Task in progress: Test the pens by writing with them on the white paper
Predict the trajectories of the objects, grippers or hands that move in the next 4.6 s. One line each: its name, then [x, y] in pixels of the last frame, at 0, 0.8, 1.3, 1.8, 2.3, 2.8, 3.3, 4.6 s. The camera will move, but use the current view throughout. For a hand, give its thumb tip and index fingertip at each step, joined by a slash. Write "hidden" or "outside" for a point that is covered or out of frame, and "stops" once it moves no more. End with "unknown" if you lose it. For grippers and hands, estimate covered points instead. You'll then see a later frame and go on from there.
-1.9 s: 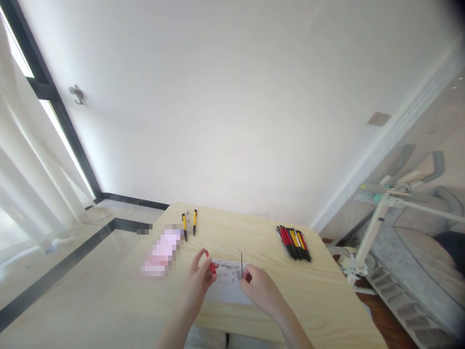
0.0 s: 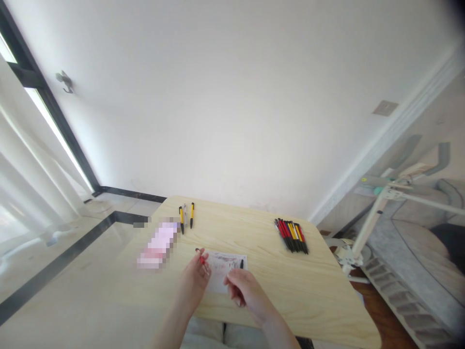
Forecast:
red pen barrel: [201, 258] [192, 255] [188, 256] [192, 257] [203, 260] [204, 260] [195, 256] [206, 260]
thin ink refill: [218, 280] [208, 253] [204, 254] [208, 257] [219, 261] [222, 261] [213, 257] [224, 263]
left hand: [202, 255]/[202, 251] [193, 255]/[193, 252] [189, 258]/[188, 253] [194, 261]/[192, 256] [204, 260]/[203, 257] [206, 260]/[205, 259] [197, 258]/[198, 254] [209, 260]/[207, 258]
right hand: [230, 273]/[227, 285] [236, 263]/[235, 263] [252, 244]/[250, 240] [253, 243]/[250, 244] [246, 255]/[247, 254] [238, 267]/[240, 265] [241, 267]/[243, 263] [241, 264]/[243, 262]

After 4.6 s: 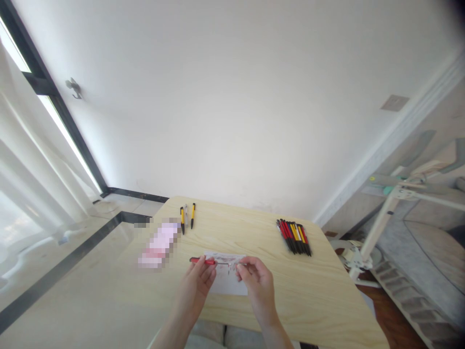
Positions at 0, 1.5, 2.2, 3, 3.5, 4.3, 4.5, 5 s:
red pen barrel: [203, 261] [206, 263] [205, 267] [189, 259] [192, 262] [201, 266] stops
thin ink refill: [222, 264] [225, 267] [221, 264] [203, 252] [210, 259] [222, 264] stops
black pen grip section: [236, 270] [236, 270] [236, 270] [240, 271] [240, 270] [244, 259] stops
left hand: [206, 260]/[205, 258] [209, 262]/[208, 260] [211, 265]/[211, 266] [194, 261]/[194, 259] [199, 261]/[200, 261] [212, 263]/[212, 264] stops
right hand: [238, 266]/[240, 263] [237, 272]/[237, 269] [246, 274]/[242, 267] [246, 270]/[239, 268] [246, 273]/[241, 276] [246, 261]/[250, 258] stops

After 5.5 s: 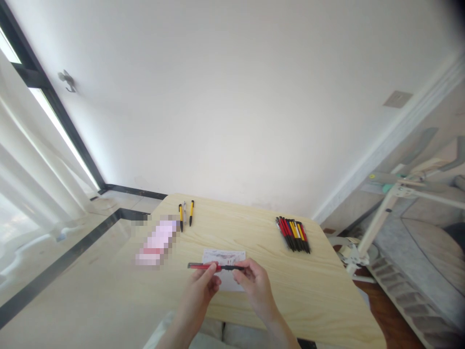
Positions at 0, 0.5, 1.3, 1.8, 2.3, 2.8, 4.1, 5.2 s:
red pen barrel: [204, 267] [204, 264] [209, 268] [210, 269] [210, 269] [212, 269] [189, 276] [198, 279]
black pen grip section: [232, 268] [231, 270] [233, 277] [235, 278] [233, 279] [237, 282] [207, 300] [216, 305]
left hand: [216, 267]/[219, 265] [216, 266]/[221, 270] [220, 270]/[224, 274] [221, 271]/[226, 276] [222, 271]/[225, 279] [224, 272]/[227, 281] [186, 254]/[194, 259] [192, 256]/[196, 267]
right hand: [235, 272]/[236, 270] [233, 279]/[232, 274] [237, 282]/[235, 281] [237, 284]/[235, 283] [238, 285]/[236, 288] [237, 287]/[235, 290] [234, 298]/[231, 313] [218, 317]/[216, 316]

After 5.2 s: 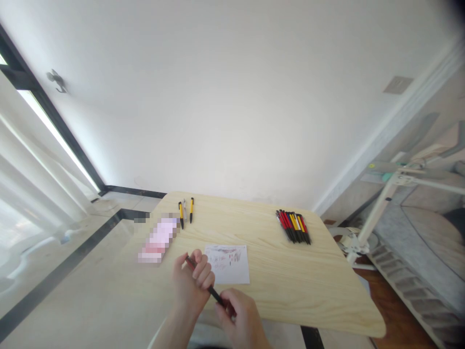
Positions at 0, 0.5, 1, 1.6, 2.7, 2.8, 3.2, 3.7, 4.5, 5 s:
red pen barrel: [198, 273] [202, 268] [203, 269] [212, 261] [224, 257] [223, 257] [228, 267] [253, 251] [240, 251] [215, 265]
black pen grip section: [218, 298] [226, 283] [221, 290] [231, 278] [242, 274] [241, 273] [251, 266] [274, 242] [265, 245] [231, 285]
left hand: [192, 252]/[196, 262] [193, 248]/[197, 265] [197, 246]/[198, 268] [207, 250]/[206, 246] [215, 256]/[219, 253] [214, 255]/[217, 250] [218, 259]/[223, 279] [212, 263]/[219, 270] [222, 271]/[226, 262] [215, 258]/[218, 258]
right hand: [220, 309]/[218, 309] [231, 291]/[227, 293] [225, 292]/[226, 312] [240, 279]/[234, 300] [249, 274]/[247, 294] [248, 274]/[248, 295] [251, 264]/[251, 277] [268, 247]/[262, 245] [259, 247]/[256, 246] [236, 279]/[227, 296]

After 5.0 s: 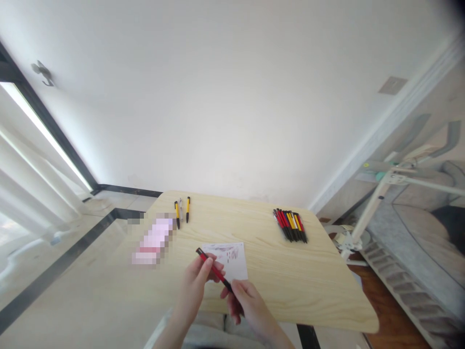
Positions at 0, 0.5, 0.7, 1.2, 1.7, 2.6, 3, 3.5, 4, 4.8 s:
red pen barrel: [211, 266] [209, 258] [208, 256] [202, 264] [203, 244] [203, 247] [202, 245] [202, 245] [203, 237] [204, 242]
thin ink refill: hidden hidden hidden hidden hidden hidden hidden hidden [219, 245] [230, 241]
black pen grip section: [228, 286] [227, 275] [227, 275] [216, 295] [222, 262] [224, 263] [223, 262] [225, 260] [234, 253] [247, 250]
left hand: [212, 259]/[215, 258] [214, 258]/[213, 257] [213, 253]/[213, 254] [192, 236]/[194, 262] [194, 227]/[198, 244] [194, 234]/[198, 242] [193, 233]/[196, 242] [194, 232]/[195, 240] [200, 229]/[199, 225] [207, 232]/[209, 228]
right hand: [233, 280]/[224, 298] [231, 279]/[232, 296] [230, 280]/[229, 294] [222, 291]/[220, 318] [226, 259]/[219, 278] [224, 265]/[221, 268] [224, 267]/[221, 265] [227, 263]/[223, 258] [235, 257]/[235, 254] [248, 252]/[250, 251]

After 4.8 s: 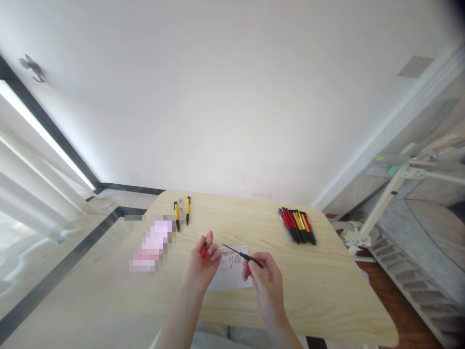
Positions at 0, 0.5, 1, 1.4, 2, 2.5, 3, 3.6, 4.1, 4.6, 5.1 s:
red pen barrel: [204, 249] [204, 248] [206, 249] [207, 251] [214, 253] [234, 252] [233, 254] [232, 254] [234, 259] [244, 262] [243, 270]
thin ink refill: [232, 249] [235, 252] [236, 253] [237, 254] [240, 253] [250, 253] [249, 254] hidden hidden [234, 259] [234, 259]
black pen grip section: [251, 259] [254, 261] [256, 263] [255, 263] [259, 262] [260, 259] [260, 260] [258, 264] hidden hidden hidden
left hand: [207, 237]/[209, 233] [205, 237]/[205, 239] [206, 236]/[207, 236] [207, 237]/[207, 233] [212, 239]/[213, 235] [229, 232]/[229, 232] [228, 232]/[229, 232] [226, 233]/[226, 231] [229, 249]/[231, 252] [225, 268]/[224, 252] [221, 276]/[229, 263]
right hand: [252, 262]/[254, 259] [257, 265]/[258, 262] [259, 266]/[260, 263] [258, 265]/[259, 263] [261, 264]/[262, 261] [264, 263]/[266, 260] [263, 263]/[265, 261] [257, 268]/[255, 263] [247, 277]/[245, 258] [243, 268]/[237, 264] [243, 273]/[238, 271]

